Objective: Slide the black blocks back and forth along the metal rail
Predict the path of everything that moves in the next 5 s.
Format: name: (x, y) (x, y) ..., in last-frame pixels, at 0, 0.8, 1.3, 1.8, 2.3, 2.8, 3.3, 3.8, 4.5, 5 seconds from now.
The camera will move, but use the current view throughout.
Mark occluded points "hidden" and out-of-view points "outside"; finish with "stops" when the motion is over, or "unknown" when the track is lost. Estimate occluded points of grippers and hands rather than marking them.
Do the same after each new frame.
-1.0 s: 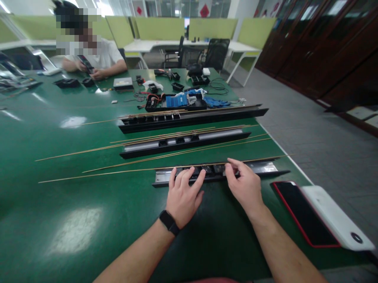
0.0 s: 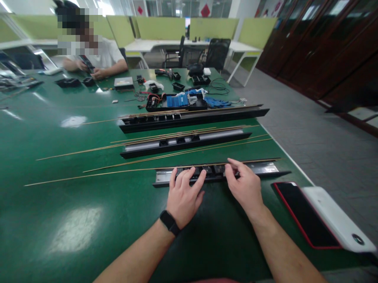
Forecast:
long thin brass rod: (156, 168) (148, 168) (146, 169) (145, 170) (146, 169) (145, 170) (148, 169) (145, 170) (135, 170) (132, 170)

